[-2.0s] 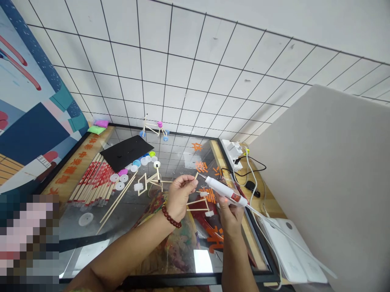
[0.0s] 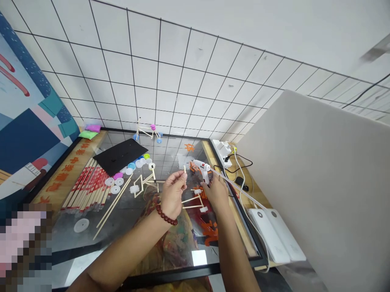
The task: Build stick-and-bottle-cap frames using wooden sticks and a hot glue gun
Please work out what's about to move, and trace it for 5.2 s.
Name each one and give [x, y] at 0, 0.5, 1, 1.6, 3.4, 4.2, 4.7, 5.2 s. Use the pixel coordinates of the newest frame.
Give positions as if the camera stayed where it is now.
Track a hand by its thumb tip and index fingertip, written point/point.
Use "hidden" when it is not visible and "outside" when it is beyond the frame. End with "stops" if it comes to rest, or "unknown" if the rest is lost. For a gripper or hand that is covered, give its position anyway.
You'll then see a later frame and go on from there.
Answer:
short wooden stick: [185, 170] [195, 181] [176, 192] [177, 191] [172, 187] [163, 187] stops
left hand: [189, 173]/[185, 174] [198, 185]/[194, 184] [174, 200]/[174, 195] [131, 181]/[132, 178] [128, 176]/[128, 172] [131, 179]/[133, 176] [136, 181]/[139, 175] [145, 188]/[145, 172]
right hand: [201, 180]/[206, 174] [196, 191]/[194, 186] [177, 198]/[175, 196] [179, 193]/[176, 193] [174, 185]/[174, 185] [166, 187]/[166, 190] stops

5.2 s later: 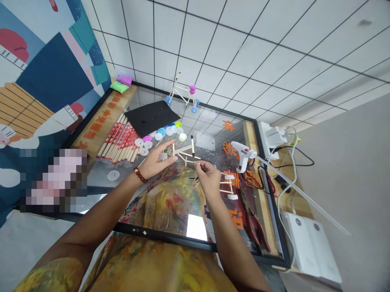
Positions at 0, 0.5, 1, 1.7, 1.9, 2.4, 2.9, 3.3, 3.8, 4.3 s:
left hand: [176, 158]/[177, 140] [177, 157]/[178, 140] [179, 162]/[178, 140] [179, 163]/[177, 138] [178, 163]/[177, 138] [178, 161]/[177, 138] [179, 161]/[178, 137] [179, 161]/[178, 138] [177, 161]/[173, 132] [178, 162]/[176, 140]
right hand: [195, 162]/[193, 165] [194, 162]/[193, 163] [196, 160]/[195, 158] [196, 155]/[196, 153] [196, 155]/[196, 153] [194, 155]/[195, 156] [194, 154]/[194, 156] [195, 155]/[194, 156] [196, 156]/[197, 149] [198, 153]/[194, 153]

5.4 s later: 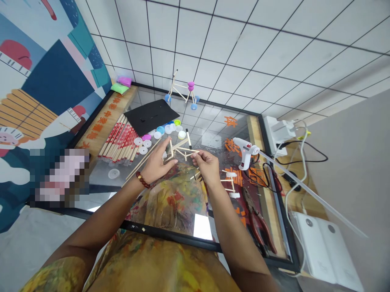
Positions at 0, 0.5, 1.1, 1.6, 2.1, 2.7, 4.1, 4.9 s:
small blue-handled cutters: hidden hidden hidden hidden hidden hidden [211, 169] [212, 156]
right hand: [193, 152]/[192, 155] [193, 153]/[192, 155] [193, 153]/[192, 154] [192, 154]/[191, 154] [192, 155]/[194, 149] [200, 155]/[205, 147] [232, 190]/[227, 189] [213, 156]/[214, 153]

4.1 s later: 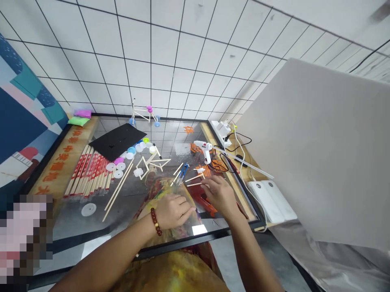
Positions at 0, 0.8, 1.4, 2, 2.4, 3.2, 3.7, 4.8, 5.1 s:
short wooden stick: [166, 163] [166, 163] [166, 163] [162, 155] [160, 157] [161, 158] stops
stick frame with white caps and diagonal braces: [151, 163] [151, 163] [151, 163] [153, 156] [153, 157] stops
small blue-handled cutters: [184, 171] [182, 161] [192, 160] [195, 158] stops
left hand: [194, 207]/[187, 211] [189, 198]/[183, 205] [155, 168]/[144, 155] [155, 166]/[146, 152] [154, 166]/[148, 152] [155, 167]/[146, 151] [153, 163]/[149, 153] [153, 160]/[152, 159] [154, 161]/[149, 155]
right hand: [204, 183]/[201, 183] [184, 161]/[184, 158] [196, 158]/[196, 155] [164, 155]/[162, 157] [163, 154]/[162, 158] [162, 156]/[162, 157] [163, 156]/[162, 159] [160, 159]/[161, 161] [160, 159]/[161, 160]

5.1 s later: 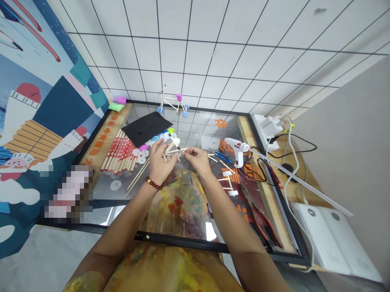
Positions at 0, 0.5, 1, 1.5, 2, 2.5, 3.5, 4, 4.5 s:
short wooden stick: [203, 154] [203, 154] [203, 154] [203, 154] [203, 154] [203, 154] [203, 154] [203, 154] [212, 149]
left hand: [175, 153]/[171, 146] [172, 174]/[170, 161] [215, 194]/[215, 184] [186, 177]/[191, 175] [188, 185]/[195, 183] [188, 183]/[194, 181] [188, 180]/[192, 179] [201, 173]/[204, 173] [198, 164]/[202, 165]
right hand: [181, 152]/[183, 153] [193, 155]/[193, 153] [216, 182]/[213, 194] [194, 181]/[193, 183] [205, 179]/[203, 181] [231, 196]/[229, 204] [253, 205]/[256, 197] [229, 175]/[225, 173] [212, 156]/[210, 157]

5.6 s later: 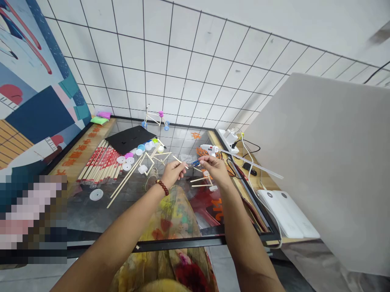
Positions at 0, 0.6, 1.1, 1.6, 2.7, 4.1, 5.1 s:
small blue-handled cutters: [196, 164] [196, 164] [196, 164] [196, 164] [194, 156] [182, 173] [180, 180]
short wooden stick: [179, 161] [185, 167] [179, 163] [181, 164] [176, 161] [173, 161] [175, 166]
left hand: [187, 163]/[187, 168] [193, 175]/[194, 164] [185, 165]/[187, 164] [186, 167]/[188, 166] [183, 162]/[185, 161] [186, 162]/[182, 167] [188, 170]/[186, 174]
right hand: [199, 161]/[199, 160] [200, 164]/[199, 162] [275, 190]/[280, 191] [242, 222]/[245, 217] [193, 156]/[194, 160] unknown

